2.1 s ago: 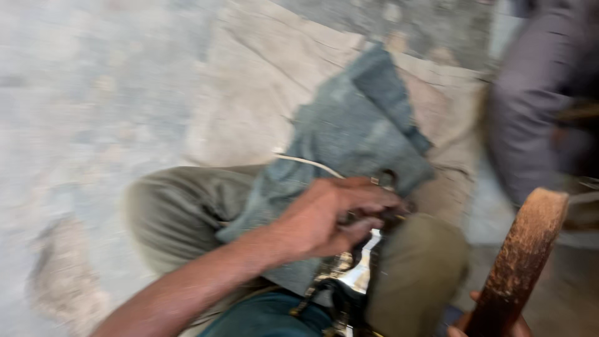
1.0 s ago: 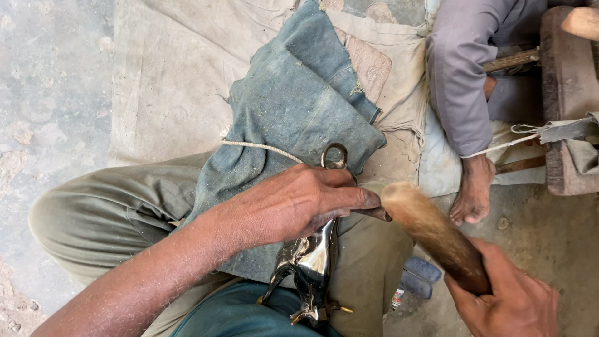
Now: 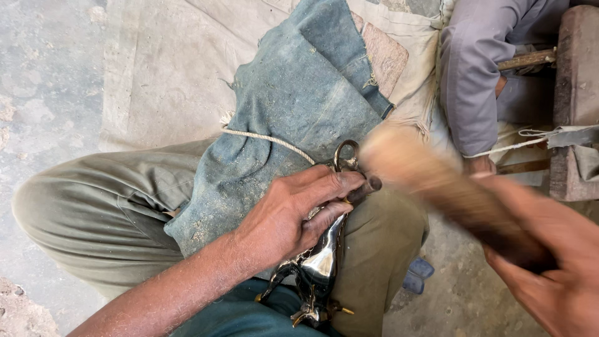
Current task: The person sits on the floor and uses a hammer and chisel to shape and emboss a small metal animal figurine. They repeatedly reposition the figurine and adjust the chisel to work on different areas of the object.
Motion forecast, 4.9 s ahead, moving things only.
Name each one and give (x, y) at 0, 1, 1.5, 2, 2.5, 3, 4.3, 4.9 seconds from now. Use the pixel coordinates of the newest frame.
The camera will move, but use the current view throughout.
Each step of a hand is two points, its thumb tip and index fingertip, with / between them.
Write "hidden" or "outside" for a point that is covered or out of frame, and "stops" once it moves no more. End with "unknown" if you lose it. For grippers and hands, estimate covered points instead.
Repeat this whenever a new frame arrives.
wooden mallet stick: (459, 201) (455, 105) (459, 162) (462, 200) (540, 263) (506, 208) (457, 286) (526, 332)
small metal chisel: (361, 191) (345, 174) (339, 167) (368, 184) (399, 203) (404, 201) (366, 238) (356, 225)
left hand: (348, 209)/(362, 178) (339, 205)/(330, 173) (335, 198)/(339, 163) (354, 203)/(373, 175) (381, 218)/(404, 190) (365, 216)/(399, 190) (345, 241)/(381, 233) (349, 243)/(376, 230)
right hand: (486, 236)/(490, 196) (461, 178)/(452, 145) unknown

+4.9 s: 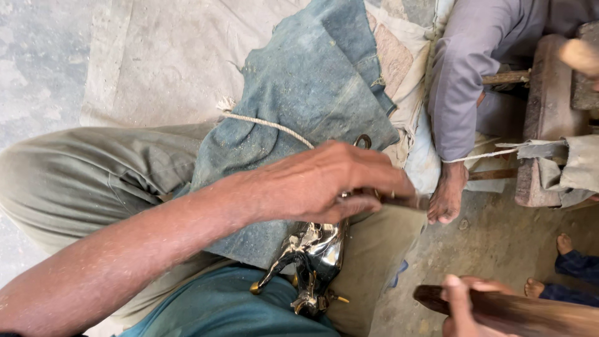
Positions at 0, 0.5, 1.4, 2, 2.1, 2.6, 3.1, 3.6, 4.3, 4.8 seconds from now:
wooden mallet stick: (519, 312) (481, 232) (505, 146) (443, 168) (454, 138) (528, 103) (439, 141) (520, 199) (465, 224) (493, 268)
small metal chisel: (398, 199) (396, 192) (397, 177) (388, 170) (387, 170) (369, 175) (369, 177) (418, 203) (419, 204) (414, 232)
left hand: (388, 217)/(421, 204) (375, 206)/(408, 181) (374, 199)/(398, 171) (368, 198)/(386, 165) (367, 200)/(388, 165) (364, 202)/(369, 170) (369, 203)/(368, 174) (389, 219)/(414, 193) (384, 212)/(414, 196) (388, 222)/(425, 221)
right hand: (454, 277)/(474, 282) (463, 263)/(490, 234) (474, 211)/(484, 187) (461, 204)/(453, 166) (469, 180)/(471, 138) (461, 147)/(458, 105) (474, 162)/(474, 120) (470, 239)/(482, 214) (451, 259)/(457, 232) (442, 281)/(455, 277)

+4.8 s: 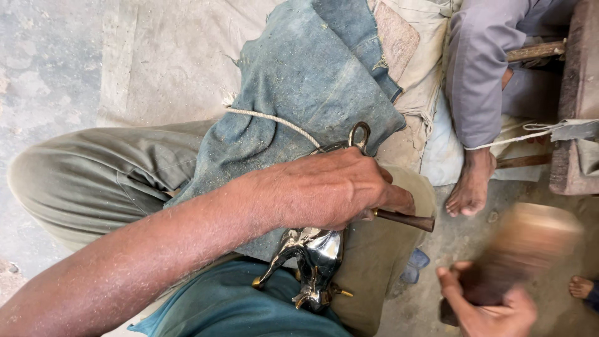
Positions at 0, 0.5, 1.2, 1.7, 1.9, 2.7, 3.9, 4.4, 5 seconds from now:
wooden mallet stick: (510, 260) (506, 302) (532, 284) (499, 174) (466, 173) (545, 85) (506, 183) (493, 249) (487, 300)
small metal chisel: (401, 218) (386, 234) (383, 185) (384, 181) (379, 177) (348, 170) (407, 186) (412, 219) (392, 243)
left hand: (372, 208)/(413, 206) (356, 225)/(394, 231) (357, 205)/(385, 173) (357, 204)/(382, 174) (356, 203)/(379, 169) (348, 201)/(348, 172) (365, 206)/(395, 186) (374, 205)/(419, 201) (362, 238)/(397, 238)
right hand: (451, 274)/(466, 270) (462, 290)/(476, 291) (470, 283)/(507, 246) (481, 237)/(494, 210) (475, 221)/(479, 188) (479, 171)/(465, 151) (460, 235)/(470, 217) (436, 289)/(447, 272) (464, 297)/(460, 302)

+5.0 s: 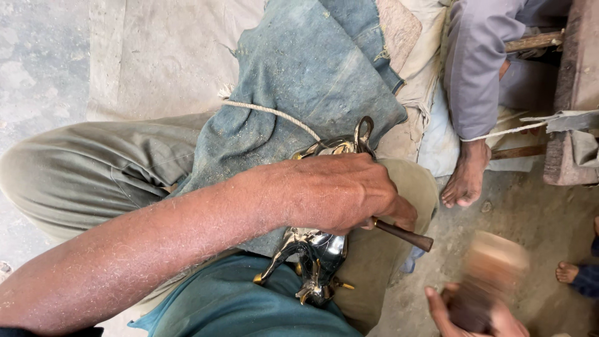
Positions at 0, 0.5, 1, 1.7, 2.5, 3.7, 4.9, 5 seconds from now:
wooden mallet stick: (485, 286) (513, 263) (542, 246) (528, 130) (506, 115) (516, 198) (525, 292) (461, 285)
small metal chisel: (401, 233) (398, 197) (395, 190) (377, 174) (386, 180) (410, 184) (407, 231) (405, 235)
left hand: (371, 229)/(405, 229) (369, 214)/(404, 188) (372, 206)/(400, 176) (357, 204)/(375, 168) (370, 209)/(382, 178) (369, 204)/(394, 184) (373, 241)/(416, 222) (371, 243)/(417, 227)
right hand: (463, 283)/(459, 287) (455, 287)/(470, 275) (482, 253)/(517, 227) (476, 192)/(489, 201) (504, 192)/(496, 182) (464, 246)/(468, 216) (443, 302)/(459, 299) (434, 303)/(449, 301)

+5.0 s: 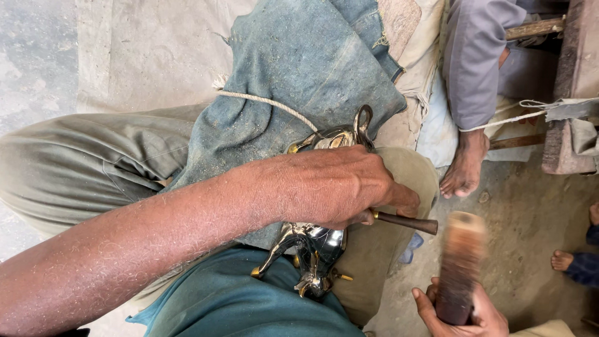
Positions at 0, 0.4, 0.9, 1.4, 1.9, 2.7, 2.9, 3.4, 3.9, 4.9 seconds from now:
wooden mallet stick: (459, 271) (530, 324) (429, 305) (491, 227) (540, 178) (501, 153) (476, 174) (492, 166) (507, 163) (457, 248)
small metal chisel: (403, 221) (394, 242) (374, 260) (402, 165) (428, 152) (429, 154) (425, 158) (420, 163) (415, 167) (256, 219)
left hand: (370, 230)/(416, 212) (367, 232)/(405, 233) (350, 233)/(385, 251) (382, 187)/(401, 158) (407, 176)/(432, 142) (393, 173)/(425, 145) (390, 179)/(422, 146) (394, 191)/(420, 154) (391, 195)/(417, 157) (265, 226)/(275, 208)
right hand: (432, 289)/(446, 287) (426, 292)/(441, 295) (426, 294)/(444, 299) (451, 265)/(469, 224) (469, 215)/(495, 190) (473, 209)/(489, 174) (471, 207)/(482, 175) (468, 213)/(478, 181) (463, 212)/(474, 193) (379, 290)/(384, 262)

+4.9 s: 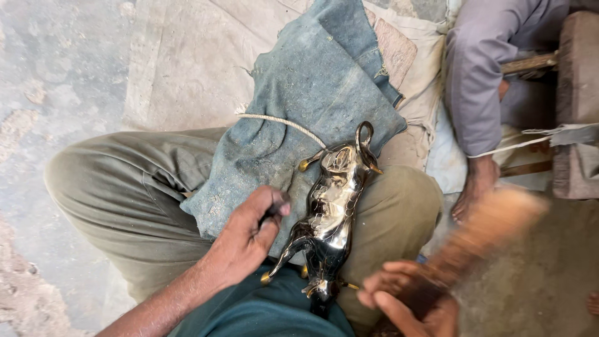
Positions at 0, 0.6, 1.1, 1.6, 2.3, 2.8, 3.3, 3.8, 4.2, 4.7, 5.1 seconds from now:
wooden mallet stick: (463, 253) (260, 305) (391, 279) (297, 304) stops
small metal chisel: (269, 215) (240, 202) (213, 190) (203, 187) (201, 218) hidden hidden hidden hidden hidden hidden
shiny metal bull figurine: (332, 211) (307, 207) (294, 204) (287, 200) (285, 202) (351, 254) (417, 187) (385, 153) (354, 151) (352, 146) (326, 138)
white rope: (285, 122) (285, 122) (285, 122) (285, 122) (285, 122) (285, 122) (286, 173) (259, 206) (251, 163) (251, 163) (252, 170)
left hand: (277, 222)/(286, 206) (285, 263)/(257, 194) (247, 217)/(233, 184) (232, 198)/(225, 185) (229, 222)/(235, 205) (243, 197)/(260, 162) (259, 213)/(264, 201) (222, 272)/(221, 263) (252, 278)/(260, 252) (254, 260)/(261, 255) (254, 270)/(245, 263)
right hand: (388, 298)/(392, 271) (274, 326)/(283, 296) (336, 312)/(366, 284) (292, 234)/(299, 205) (258, 261)/(288, 199) (391, 289)/(339, 206) (449, 221)/(435, 174) (420, 166)/(413, 137) (364, 167)/(375, 137) (383, 159)/(352, 128) (321, 155)/(347, 118)

